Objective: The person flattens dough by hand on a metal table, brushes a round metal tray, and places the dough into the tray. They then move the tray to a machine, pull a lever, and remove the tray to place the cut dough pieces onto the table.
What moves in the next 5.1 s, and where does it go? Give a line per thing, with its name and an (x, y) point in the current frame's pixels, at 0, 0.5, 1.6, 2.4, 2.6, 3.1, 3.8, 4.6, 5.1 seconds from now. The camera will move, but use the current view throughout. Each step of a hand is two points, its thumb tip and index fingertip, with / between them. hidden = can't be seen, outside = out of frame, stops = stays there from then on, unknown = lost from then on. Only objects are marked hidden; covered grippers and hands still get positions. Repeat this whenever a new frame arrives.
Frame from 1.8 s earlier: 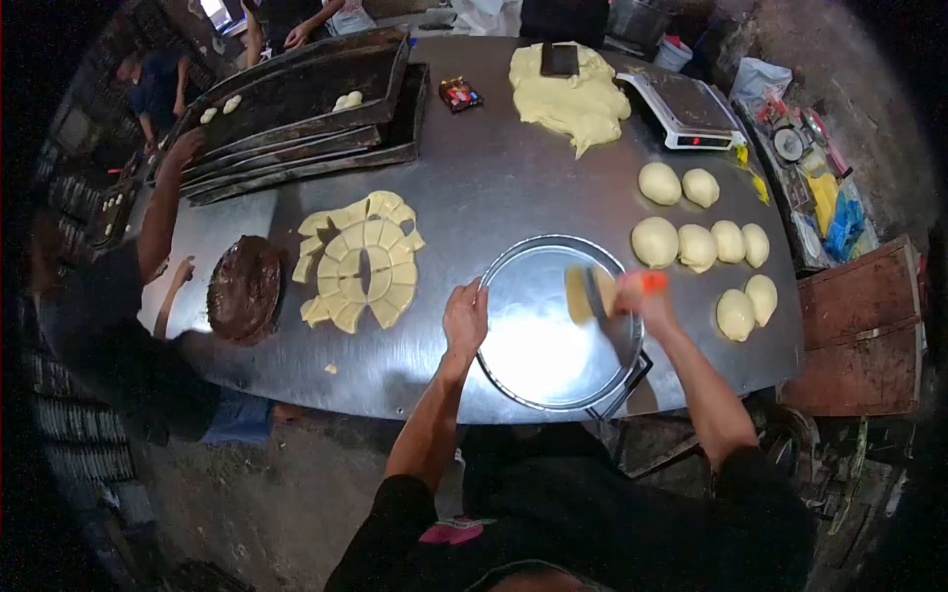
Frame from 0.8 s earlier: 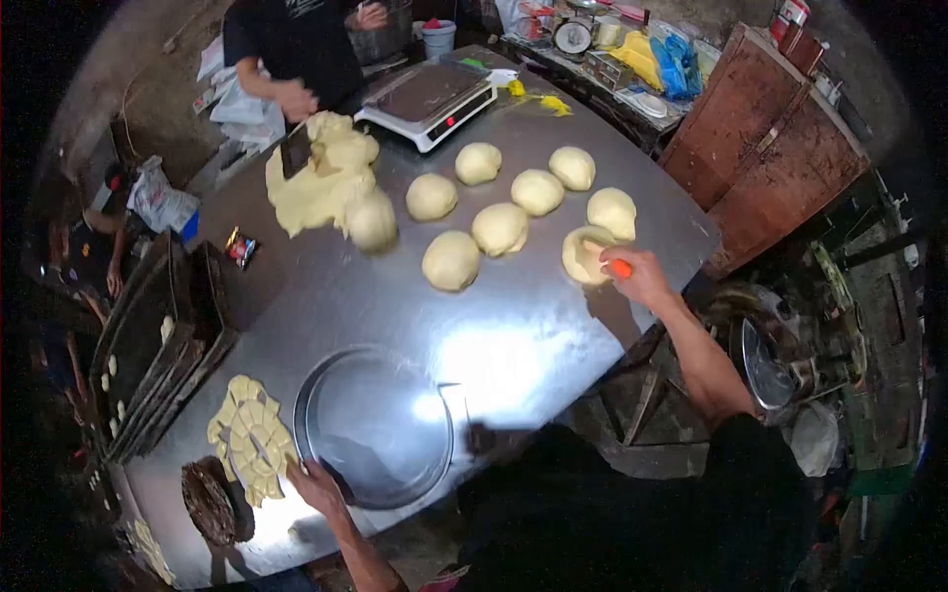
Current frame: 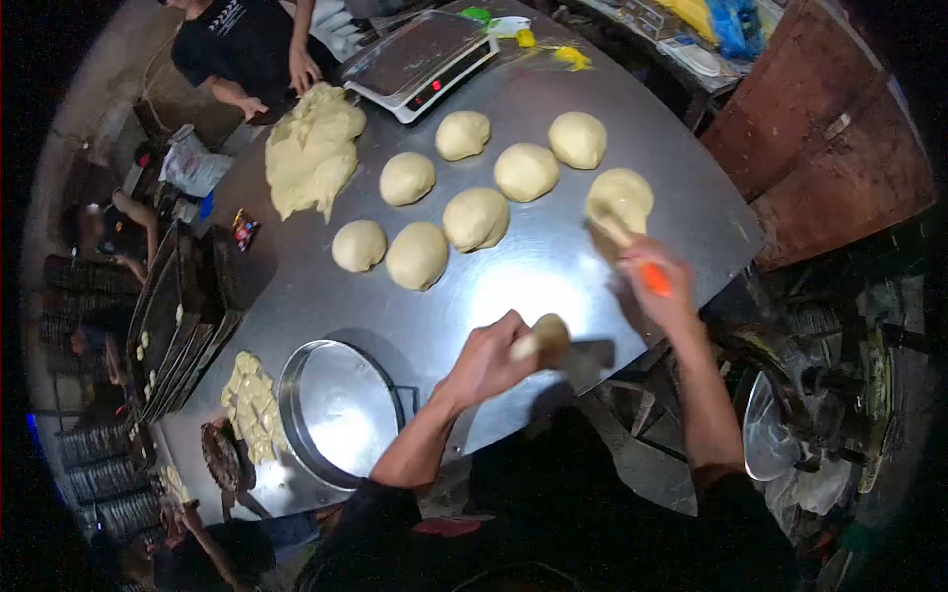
brush with orange-tipped handle: (628, 247) (559, 361) (675, 280) stops
portion of pale dough: (542, 342) (419, 453) (537, 343) (543, 338) (537, 331) (545, 353) (534, 333) (537, 322) (536, 330)
left hand: (538, 352)/(519, 334) (407, 462)/(387, 455) (551, 334)/(533, 305) (526, 368)/(509, 326) (536, 394)/(528, 353) (548, 436)/(543, 390) (518, 416)/(508, 381) (502, 339)/(485, 302) (530, 424)/(533, 388)
right hand: (620, 274)/(621, 265) (547, 403)/(540, 387) (509, 304)/(506, 275) (543, 341)/(531, 304) (555, 376)/(550, 341) (504, 331)/(505, 296) (530, 343)/(534, 304) (555, 298)/(548, 267) (573, 391)/(562, 368)

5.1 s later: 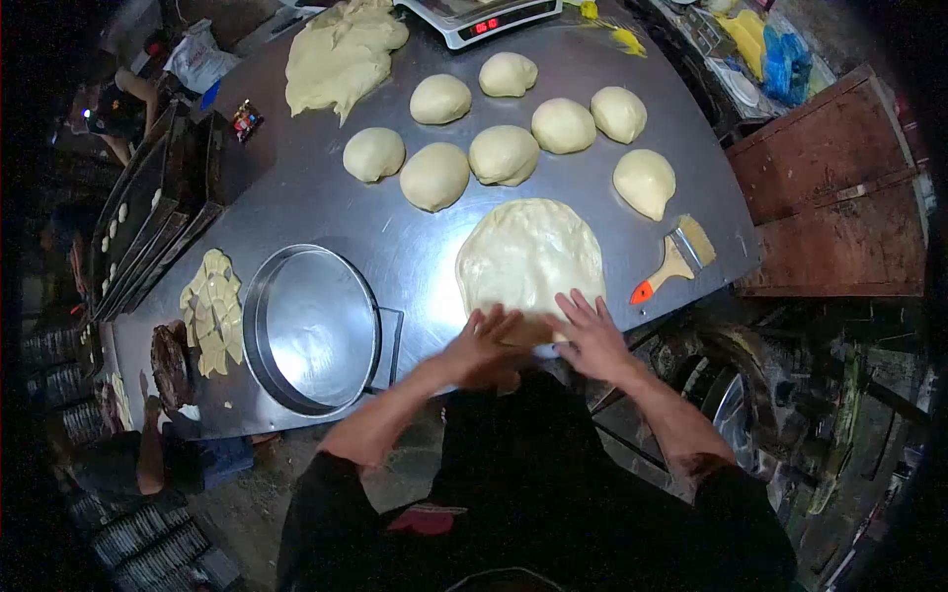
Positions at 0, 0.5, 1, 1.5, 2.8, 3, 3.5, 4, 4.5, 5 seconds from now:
round metal tray with handle: (311, 329) (311, 329) (311, 329) (311, 329) (388, 345) (394, 333) (381, 330) (374, 351) (375, 329) (386, 363)
portion of pale dough: (530, 269) (517, 273) (349, 329) (292, 350) (369, 346) (375, 337) (367, 334) (358, 353) (359, 329) (369, 363)
left hand: (514, 363)/(524, 325) (497, 218)/(498, 214) (300, 336)/(317, 316) (283, 351)/(265, 317) (366, 340)/(364, 300) (361, 334)/(357, 296) (356, 341)/(343, 303) (360, 328)/(357, 295) (351, 314)/(343, 275) (363, 339)/(356, 301)
right hand: (562, 337)/(556, 311) (575, 246)/(567, 237) (388, 337)/(394, 297) (292, 327)/(303, 299) (371, 333)/(396, 303) (388, 302)/(404, 288) (368, 295)/(381, 268) (369, 312)/(390, 290) (377, 305)/(389, 272) (376, 321)/(404, 299)

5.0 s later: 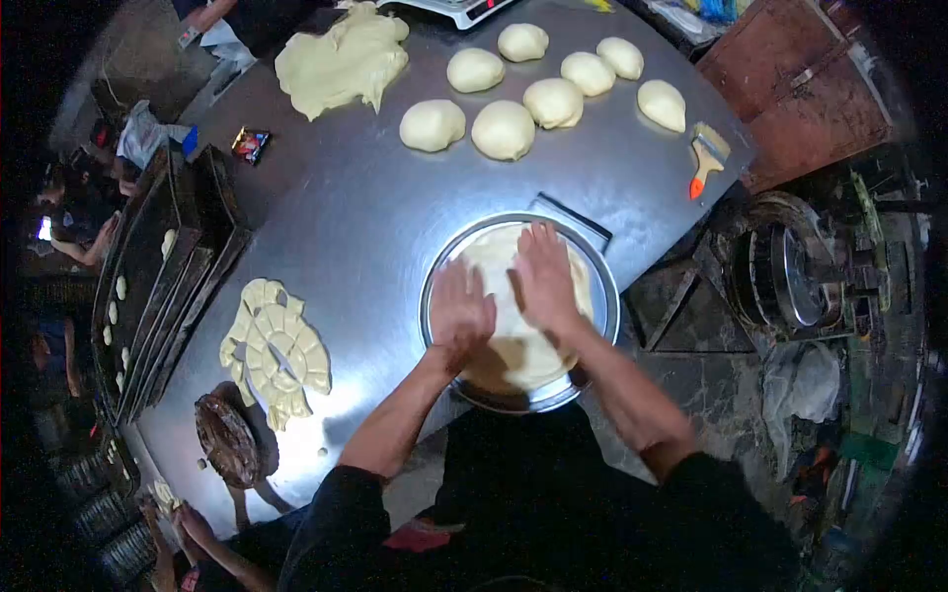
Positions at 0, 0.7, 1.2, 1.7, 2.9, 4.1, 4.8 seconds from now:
round metal tray with handle: (520, 312) (538, 304) (540, 289) (503, 313) (467, 331) (468, 347) (477, 338)
portion of pale dough: (515, 309) (533, 302) (535, 289) (502, 313) (468, 327) (471, 342) (477, 333)
left hand: (500, 286)/(483, 245) (530, 268)/(518, 225) (502, 256)/(493, 226) (422, 262)/(427, 235) (387, 308)/(379, 285) (452, 315)/(434, 281) (457, 311)/(434, 276)
right hand: (512, 259)/(529, 230) (545, 262)/(557, 228) (516, 254)/(526, 216) (455, 296)/(451, 250) (411, 334)/(405, 294) (473, 311)/(480, 263) (484, 298)/(488, 258)

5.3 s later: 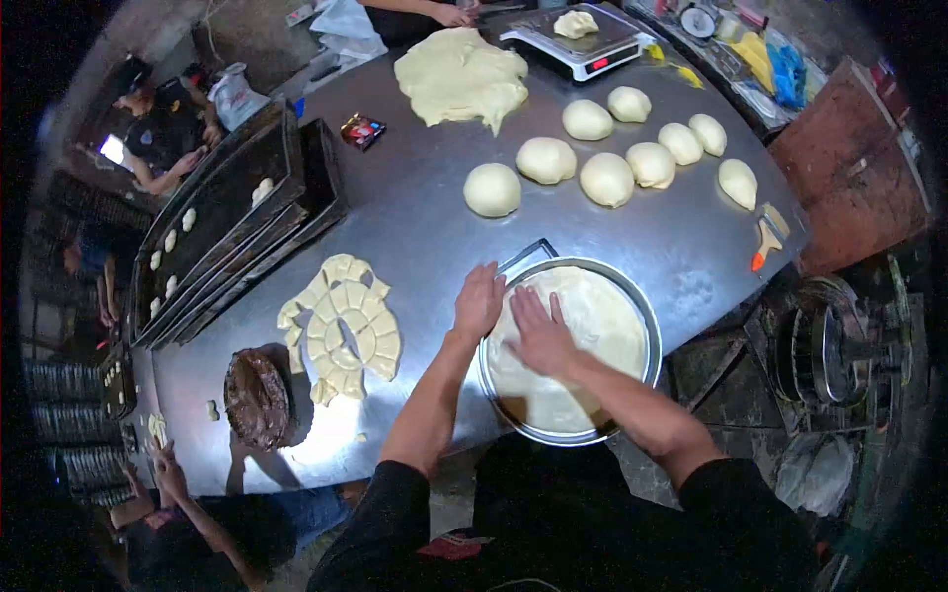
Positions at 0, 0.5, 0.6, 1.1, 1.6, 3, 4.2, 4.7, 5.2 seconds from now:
round metal tray with handle: (569, 351) (566, 343) (567, 345) (562, 345) (559, 342) (563, 386) (751, 419) (788, 376) (841, 329)
portion of pale dough: (567, 349) (566, 345) (567, 346) (560, 345) (557, 342) (561, 385) (747, 419) (781, 379) hidden
left hand: (498, 280)/(488, 265) (496, 306)/(502, 278) (493, 314)/(495, 286) (552, 320)/(543, 285) (566, 325)/(560, 294) (502, 361)/(488, 338) (714, 434)/(714, 413) (757, 411)/(751, 411) (834, 340)/(823, 343)
right hand: (510, 334)/(520, 295) (534, 311)/(538, 278) (543, 307)/(548, 276) (585, 309)/(590, 282) (606, 316)/(617, 282) (626, 322)/(625, 295) (759, 460)/(747, 460) (797, 418)/(786, 415) unknown

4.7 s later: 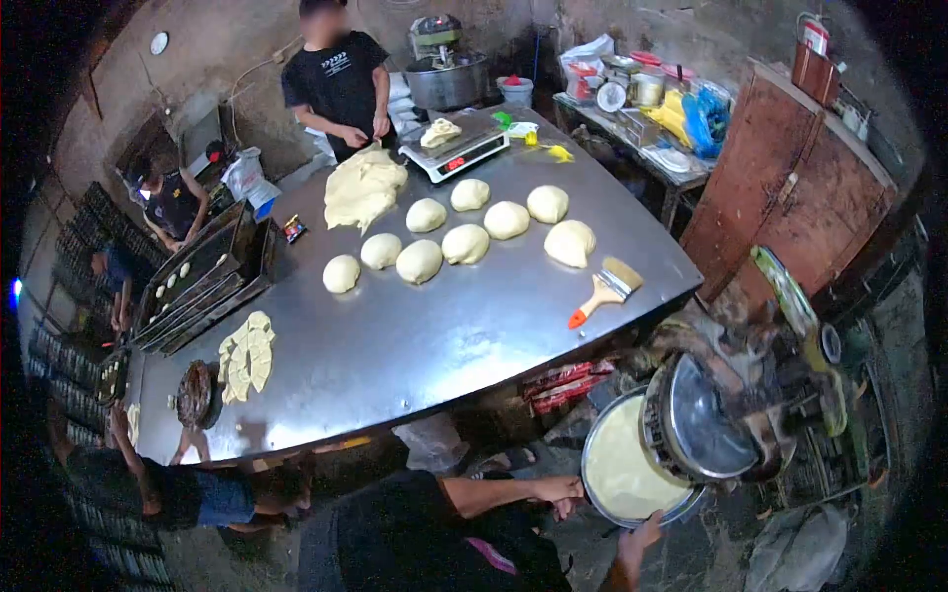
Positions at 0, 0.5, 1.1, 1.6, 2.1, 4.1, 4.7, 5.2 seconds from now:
round metal tray with handle: (640, 459) (678, 389) (679, 416) (679, 416) (679, 416) (679, 416) (648, 483) (549, 586)
portion of pale dough: (630, 462) hidden hidden hidden hidden hidden (637, 492) (548, 588)
long dark metal press lever: hidden (866, 223) hidden (699, 465) (693, 490) hidden hidden hidden
left hand: (582, 495)/(582, 496) (659, 403)/(644, 409) unknown
right hand: (661, 509)/(649, 506) (924, 242)/(906, 181) unknown

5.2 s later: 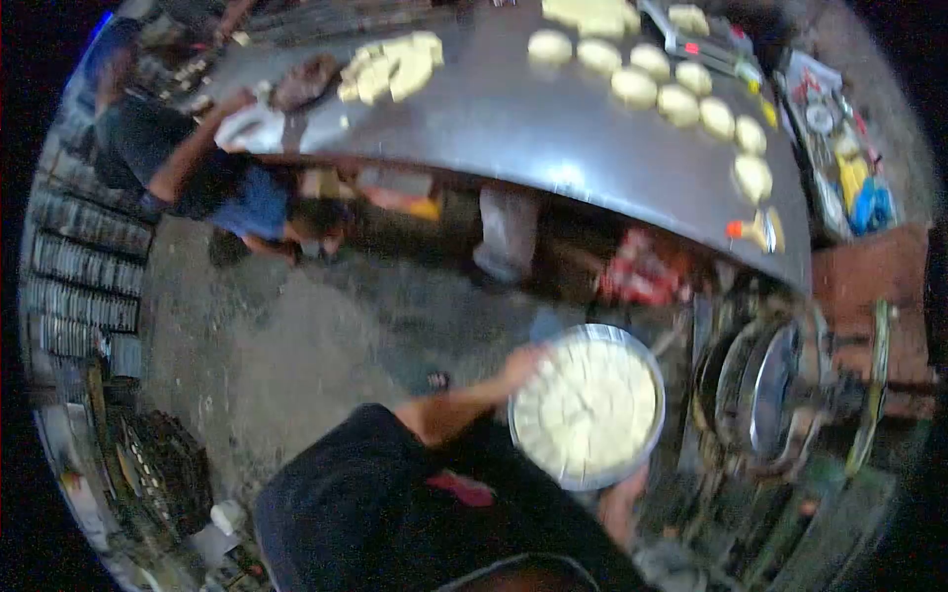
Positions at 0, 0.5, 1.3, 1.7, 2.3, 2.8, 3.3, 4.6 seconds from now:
round metal tray with handle: (587, 407) (300, 339) (84, 293) (90, 218) (125, 128) (161, 91) (184, 100) (164, 73)
portion of pale dough: (585, 408) (294, 344) (79, 289) (83, 217) (120, 128) hidden hidden (201, 101)
left hand: (548, 353)/(549, 358) (242, 350)/(248, 347) (113, 437)/(114, 433) (69, 369)/(72, 369) (125, 133)/(127, 122) (168, 102)/(171, 97) (181, 123)/(190, 122) (204, 92)/(210, 85)
right hand: (648, 451)/(638, 441) (354, 314)/(354, 322) (80, 275)/(81, 277) (83, 214)/(86, 208) (111, 130)/(119, 118) (143, 105)/(147, 97) (160, 125)/(164, 122) (158, 80)/(163, 76)

